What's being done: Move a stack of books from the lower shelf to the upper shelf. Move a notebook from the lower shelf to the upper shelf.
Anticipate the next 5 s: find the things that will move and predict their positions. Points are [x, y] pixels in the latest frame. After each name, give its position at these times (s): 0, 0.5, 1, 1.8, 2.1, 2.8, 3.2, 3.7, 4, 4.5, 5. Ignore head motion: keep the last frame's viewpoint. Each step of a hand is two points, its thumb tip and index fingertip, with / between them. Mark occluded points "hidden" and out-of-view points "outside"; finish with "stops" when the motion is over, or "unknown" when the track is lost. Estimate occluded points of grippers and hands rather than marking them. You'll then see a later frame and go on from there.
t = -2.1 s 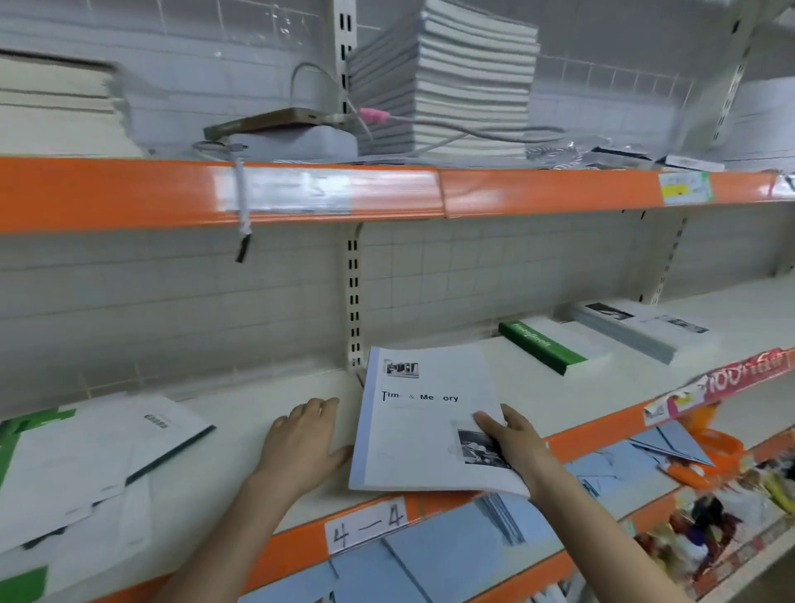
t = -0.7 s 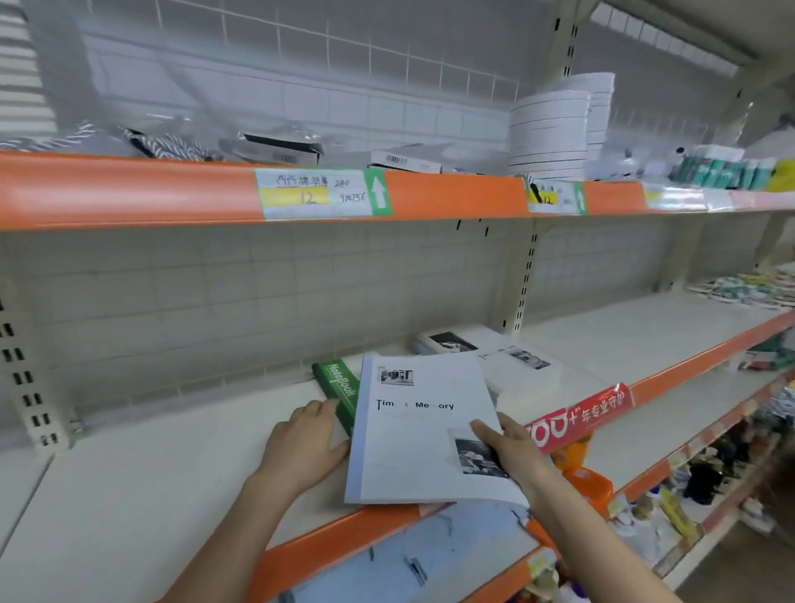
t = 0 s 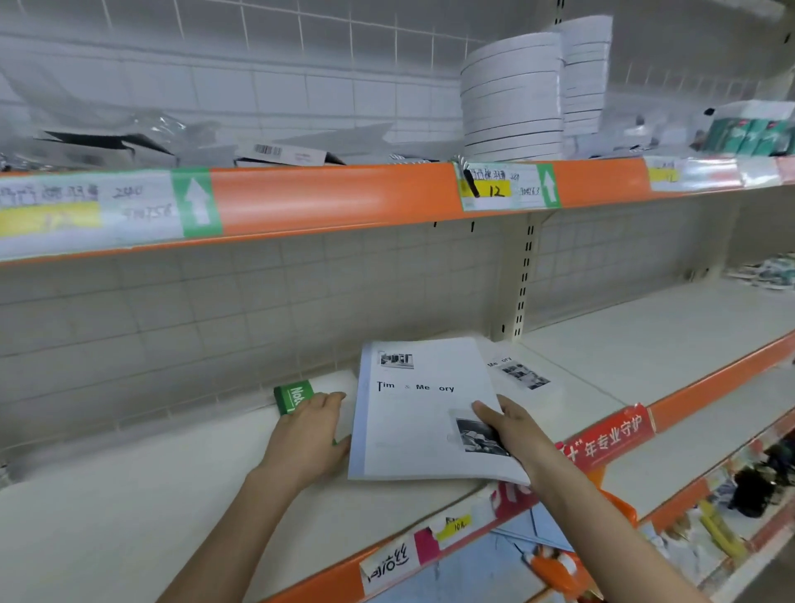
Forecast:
white Time Memory notebook: [429, 410] [470, 371] [479, 368] [490, 367] [490, 367] [494, 367] [494, 367] hidden hidden hidden hidden
left hand: [360, 425]/[347, 382] [416, 402]/[402, 365] [426, 389]/[414, 368] [477, 374]/[464, 383] [475, 379]/[465, 377] [444, 399]/[395, 383] [331, 494]/[274, 467] outside outside unknown
right hand: [467, 395]/[473, 396] [501, 352]/[495, 358] [500, 342]/[495, 351] [503, 356]/[502, 350] [503, 361]/[506, 356] [454, 383]/[440, 355] [362, 451]/[340, 413] outside/[82, 578] outside outside unknown

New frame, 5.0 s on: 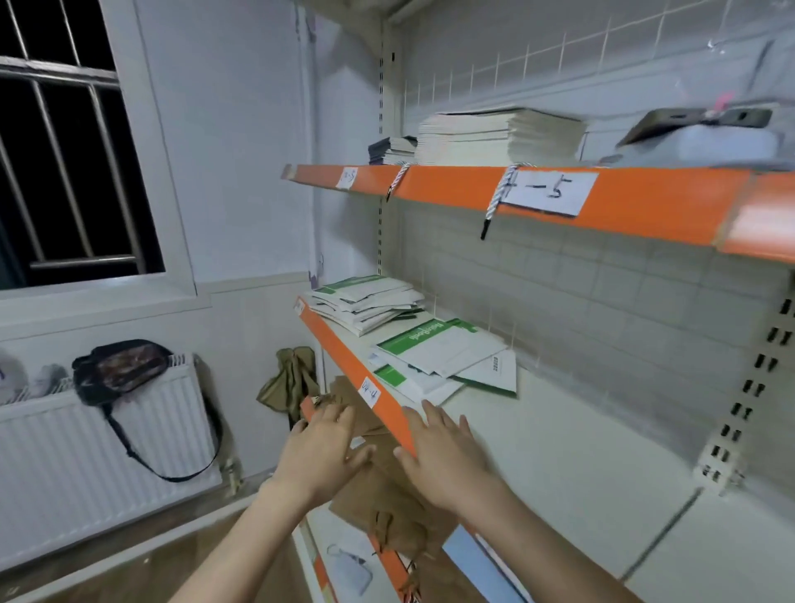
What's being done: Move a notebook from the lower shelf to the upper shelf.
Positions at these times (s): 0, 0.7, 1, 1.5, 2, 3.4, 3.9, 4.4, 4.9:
bunch of green and white notebooks: [441, 347] [441, 347] [441, 347] [438, 345] [449, 323] [491, 331] [467, 315] stops
left hand: [376, 440]/[359, 411] [388, 358]/[380, 335] [399, 337]/[398, 318] [421, 346]/[404, 338] [417, 312]/[419, 307] [430, 346]/[411, 341] [418, 308]/[427, 307] [427, 316]/[434, 308] [426, 333]/[434, 314]
right hand: [399, 441]/[406, 401] [406, 359]/[419, 336] [422, 341]/[441, 328] [439, 353]/[461, 364] [454, 334]/[464, 335] [487, 340]/[486, 333] [472, 329]/[484, 317] [459, 334]/[467, 320] [468, 340]/[469, 337]

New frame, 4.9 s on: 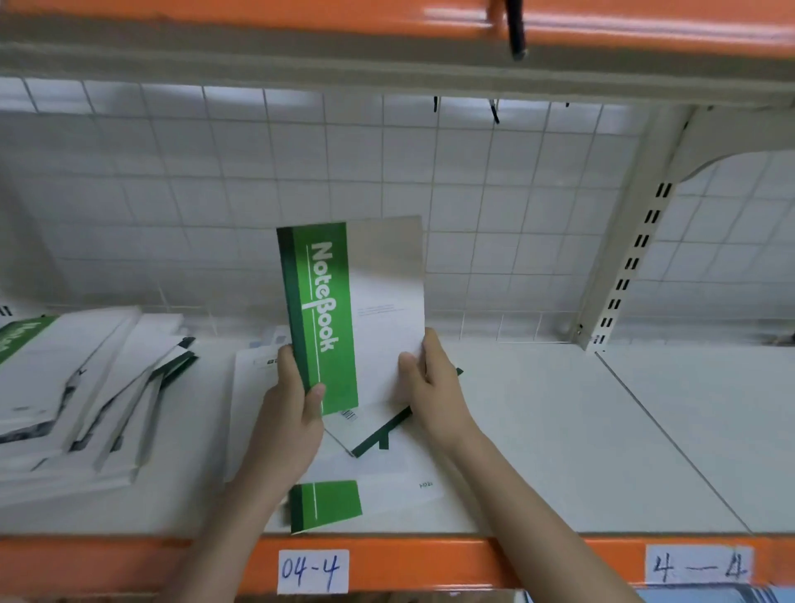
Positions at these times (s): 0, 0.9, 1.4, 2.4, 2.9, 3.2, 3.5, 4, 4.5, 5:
bunch of green and white notebooks: [354, 313] [741, 399] outside outside outside outside outside outside outside outside
left hand: [319, 384]/[308, 343] [692, 406]/[692, 377] outside outside outside outside outside outside outside outside
right hand: [404, 354]/[399, 349] outside/[790, 395] outside outside outside outside outside outside outside outside

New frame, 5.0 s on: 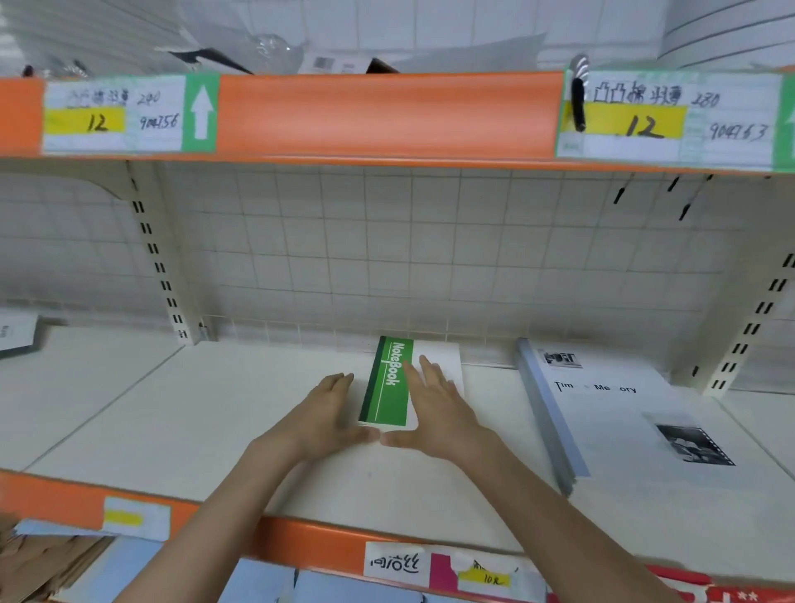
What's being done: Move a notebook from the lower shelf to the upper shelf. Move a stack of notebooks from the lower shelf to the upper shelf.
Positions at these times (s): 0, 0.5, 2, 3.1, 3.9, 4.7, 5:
left hand: [382, 427]/[351, 367] [251, 420]/[212, 365] outside outside outside outside outside
right hand: [373, 436]/[405, 353] [244, 442]/[269, 360] outside outside outside outside outside

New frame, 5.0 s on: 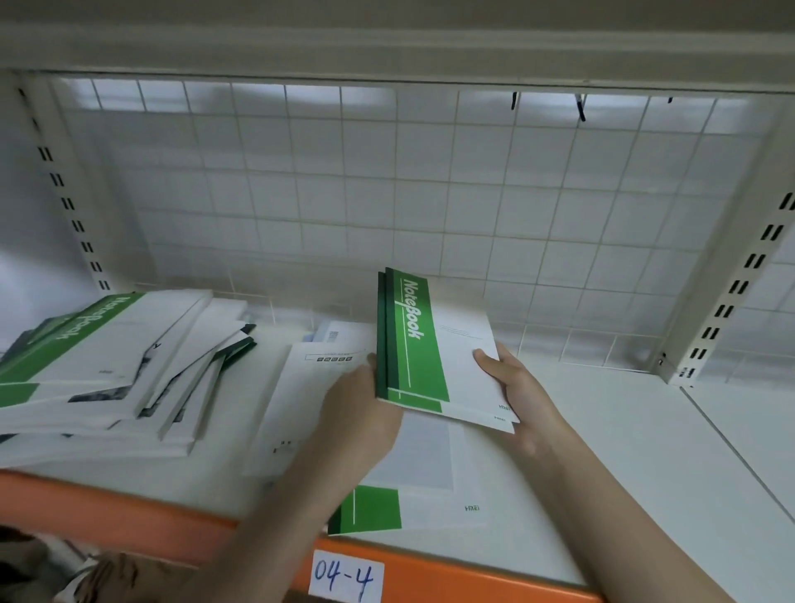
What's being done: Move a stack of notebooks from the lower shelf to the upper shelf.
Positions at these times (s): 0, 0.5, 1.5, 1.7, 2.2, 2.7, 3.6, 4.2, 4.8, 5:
bunch of green and white notebooks: [443, 348] [425, 365] [386, 322] [387, 319] [384, 320] [447, 347] [739, 431] outside outside outside
left hand: [390, 386]/[388, 398] [377, 344]/[385, 337] [333, 353]/[346, 346] [339, 354]/[345, 352] [339, 359]/[329, 339] [398, 352]/[406, 337] [681, 431]/[669, 382] outside outside outside
right hand: [470, 352]/[458, 340] [460, 355]/[451, 336] [434, 364]/[424, 355] [433, 368]/[420, 354] [433, 369]/[422, 365] [505, 374]/[487, 354] outside outside outside outside

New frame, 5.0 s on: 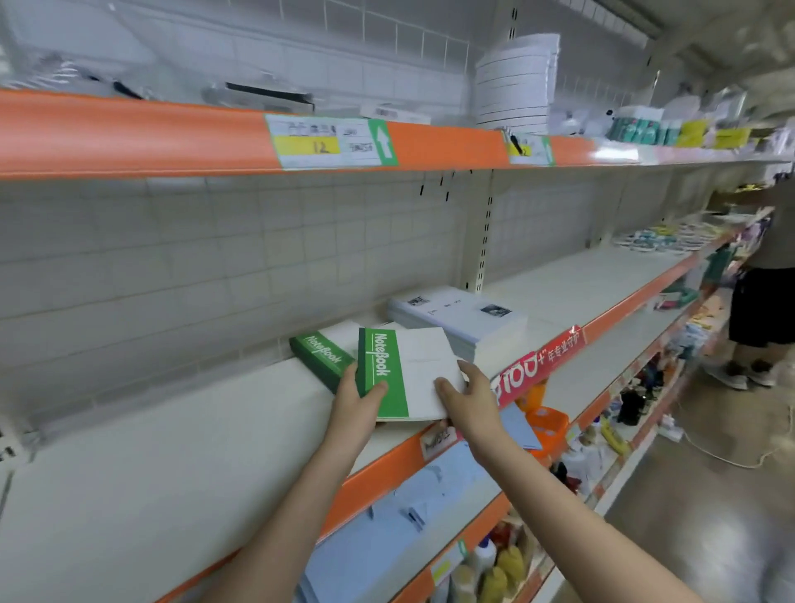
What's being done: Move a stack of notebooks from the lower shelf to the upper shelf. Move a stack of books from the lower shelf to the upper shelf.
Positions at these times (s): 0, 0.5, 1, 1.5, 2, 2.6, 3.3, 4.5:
bunch of green and white notebooks: [406, 373] [433, 315] [370, 323] [365, 337] [363, 343] [371, 337] [383, 340] hidden
left hand: [382, 383]/[371, 359] [411, 324]/[403, 310] [350, 339]/[330, 327] [341, 342]/[329, 345] [323, 371]/[316, 362] [331, 358]/[305, 358] [296, 444]/[241, 437] unknown
right hand: [440, 377]/[444, 362] [458, 318]/[460, 309] [390, 322]/[387, 318] [374, 334]/[369, 340] [373, 347]/[380, 329] [374, 343]/[375, 318] [314, 432]/[283, 392] unknown

